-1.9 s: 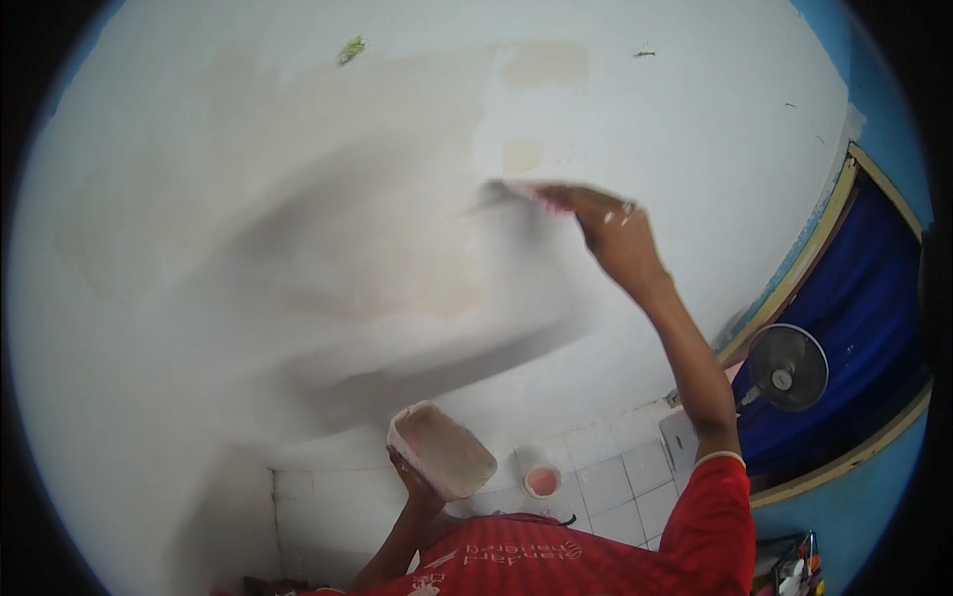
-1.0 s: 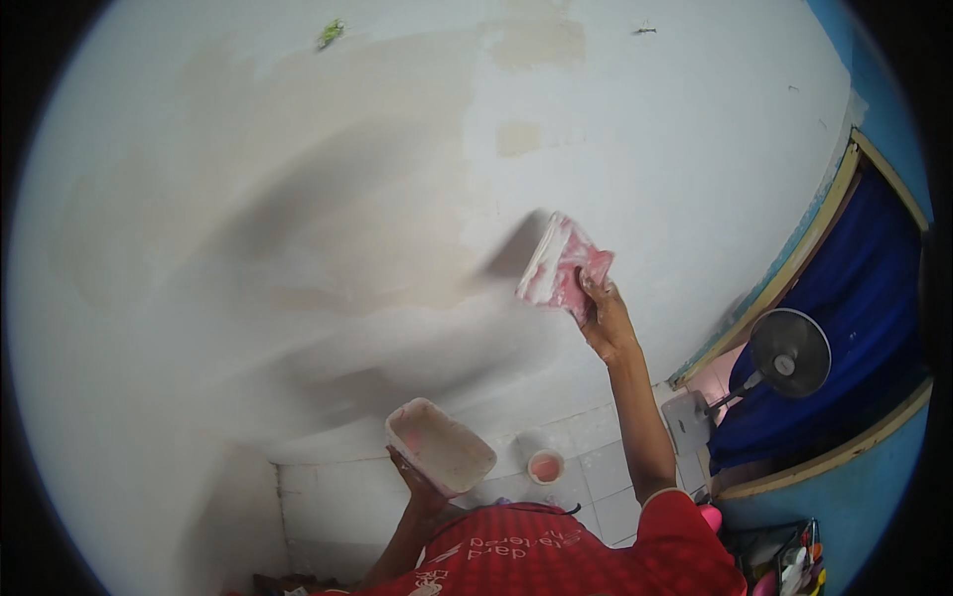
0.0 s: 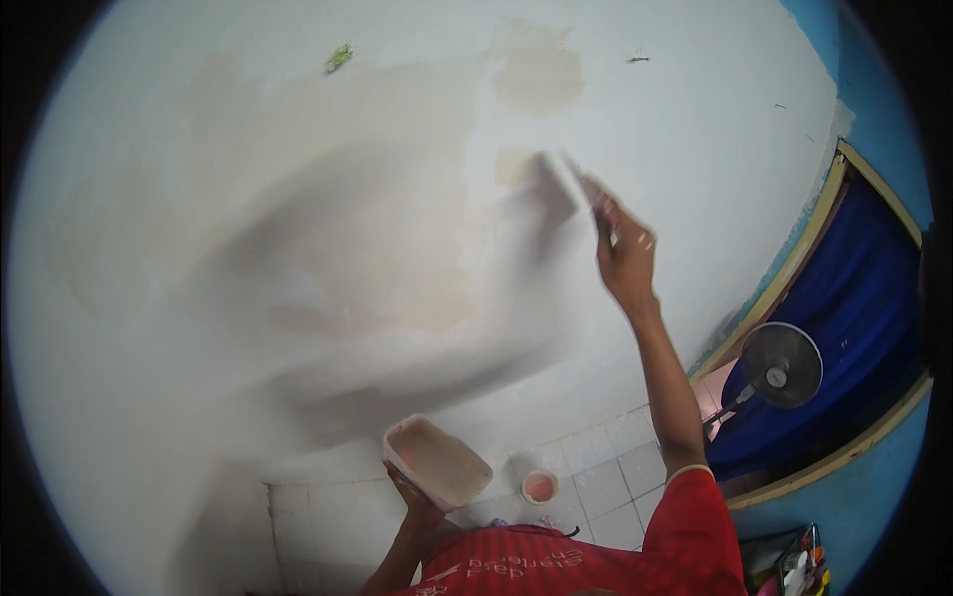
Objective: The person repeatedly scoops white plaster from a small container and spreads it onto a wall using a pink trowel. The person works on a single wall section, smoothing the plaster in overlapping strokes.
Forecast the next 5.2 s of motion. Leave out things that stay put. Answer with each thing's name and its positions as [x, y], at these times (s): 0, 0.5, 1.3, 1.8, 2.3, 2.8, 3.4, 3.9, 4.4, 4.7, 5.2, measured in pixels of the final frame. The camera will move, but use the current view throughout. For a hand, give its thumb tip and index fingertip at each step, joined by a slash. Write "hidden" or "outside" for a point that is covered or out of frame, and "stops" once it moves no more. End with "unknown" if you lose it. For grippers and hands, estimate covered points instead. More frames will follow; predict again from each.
pink plaster trowel: [584, 191] [509, 139] [608, 184] [529, 272] [608, 165] [531, 306] [548, 189] [535, 313] [546, 174] [510, 304] [558, 213]
rectangular plastic plaster container: [438, 462] [435, 474] [422, 479] [426, 460] [429, 472] [426, 470] [418, 467] [427, 458] [427, 475] [417, 472] [416, 473]
left hand: [387, 464]/[429, 434] [383, 467]/[428, 443] [374, 467]/[414, 447] [375, 452]/[423, 434] [378, 464]/[426, 446] [377, 463]/[421, 443] [371, 460]/[415, 440] [377, 448]/[423, 434] [381, 467]/[425, 447] [369, 467]/[413, 445] [368, 466]/[411, 446]
right hand: [598, 221]/[591, 193] [529, 178]/[513, 134] [612, 201]/[605, 177] [545, 288]/[522, 263] [602, 195]/[604, 166] [544, 307]/[536, 300] [563, 220]/[537, 191] [558, 324]/[545, 303] [566, 223]/[554, 177] [514, 313]/[511, 298] [572, 229]/[562, 201]

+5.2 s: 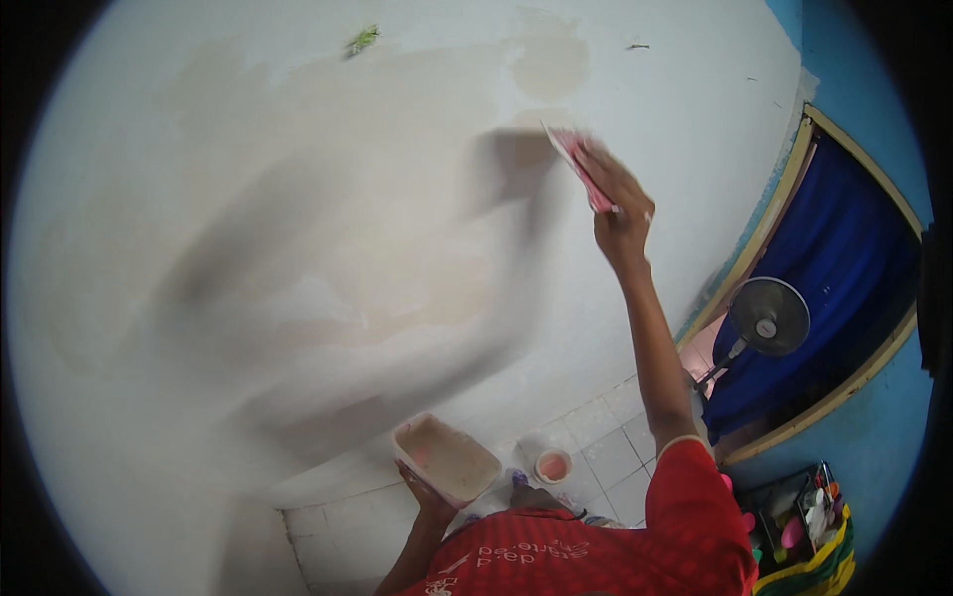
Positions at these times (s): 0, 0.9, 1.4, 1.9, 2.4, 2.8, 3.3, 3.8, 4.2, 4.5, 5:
pink plaster trowel: [581, 164] [620, 83] [543, 275] [592, 176] [567, 252] [633, 109] [616, 112] [530, 259] [597, 232] [567, 187] [606, 226]
right hand: [594, 179]/[585, 152] [617, 106]/[616, 82] [555, 284]/[546, 273] [605, 192]/[591, 173] [585, 258]/[567, 240] [628, 129]/[631, 104] [606, 135]/[608, 110] [538, 267]/[533, 252] [594, 258]/[598, 237] [576, 220]/[564, 185] [602, 246]/[600, 220]

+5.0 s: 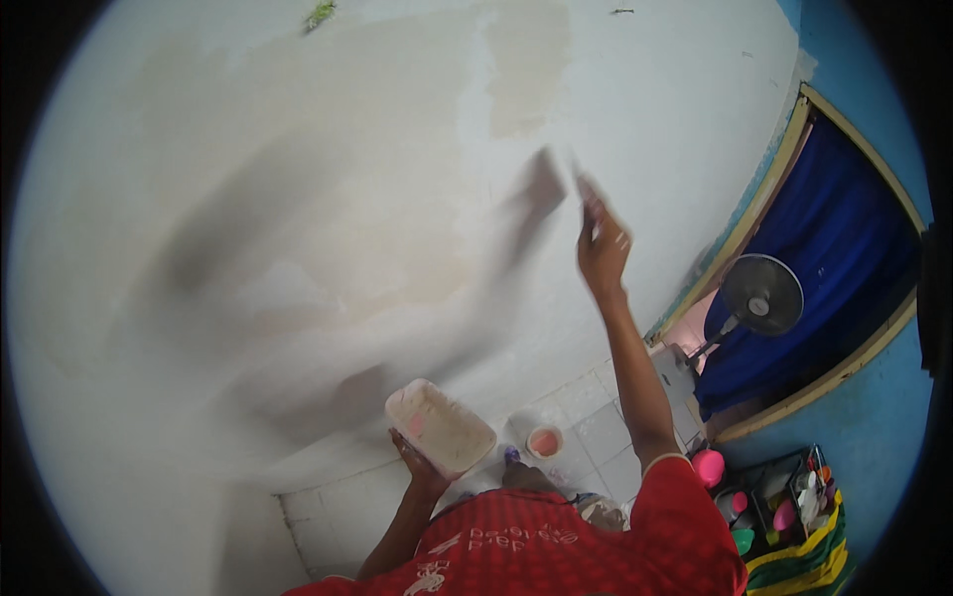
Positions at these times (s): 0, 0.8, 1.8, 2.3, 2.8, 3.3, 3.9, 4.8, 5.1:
pink plaster trowel: [587, 191] [570, 190] [617, 121] [517, 273] [513, 418] [468, 435] [458, 451] [464, 432] [503, 409]
left hand: [388, 428]/[434, 406] [381, 440]/[422, 413] [400, 425]/[447, 400] [396, 440]/[431, 414] [393, 442]/[412, 397] [386, 451]/[426, 408] [382, 460]/[429, 417] [381, 448]/[413, 408] [391, 429]/[426, 399]
right hand: [583, 212]/[581, 185] [581, 195]/[570, 192] [608, 141]/[609, 116] [532, 269]/[526, 268] [517, 422]/[516, 408] [481, 437]/[466, 421] [471, 455]/[458, 442] [469, 443]/[466, 418] [511, 400]/[505, 390]

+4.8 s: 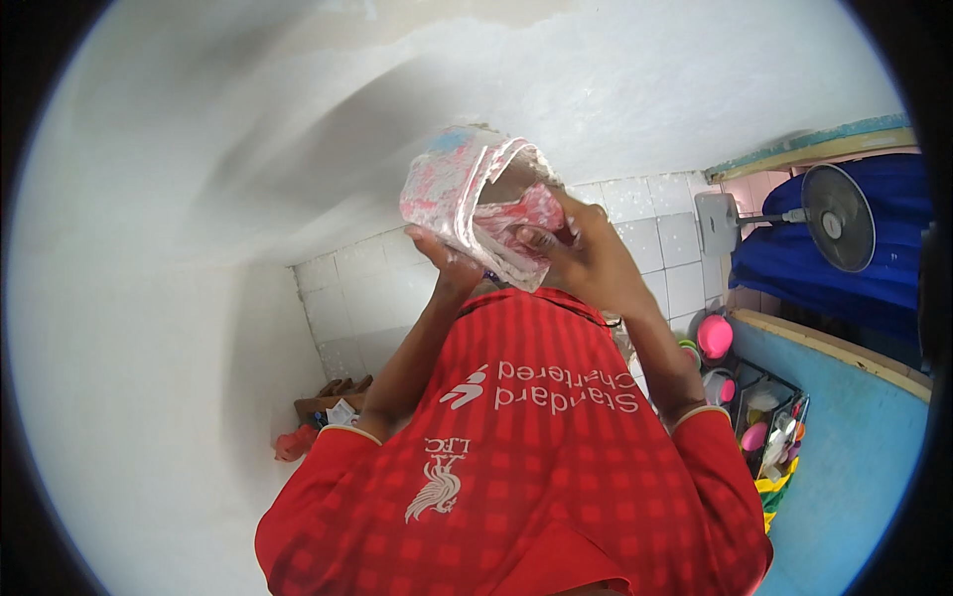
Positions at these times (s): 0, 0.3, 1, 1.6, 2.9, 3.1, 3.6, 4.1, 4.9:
pink plaster trowel: [518, 218] [575, 197] [687, 119] outside outside [668, 6] outside outside outside
rectangular plastic plaster container: [476, 203] [490, 207] [513, 196] [514, 178] [477, 194] [485, 187] [483, 195] stops
left hand: [401, 226]/[450, 172] [418, 199]/[468, 163] [460, 186]/[482, 142] [445, 176]/[480, 137] [454, 211]/[429, 162] [423, 182]/[439, 143] [422, 203]/[451, 157] [417, 205]/[469, 157] [428, 202]/[479, 155]
right hand: [523, 235]/[524, 198] [591, 189]/[581, 172] [701, 145]/[690, 131] outside outside [683, 21]/[662, 13] [789, 2]/outside outside outside

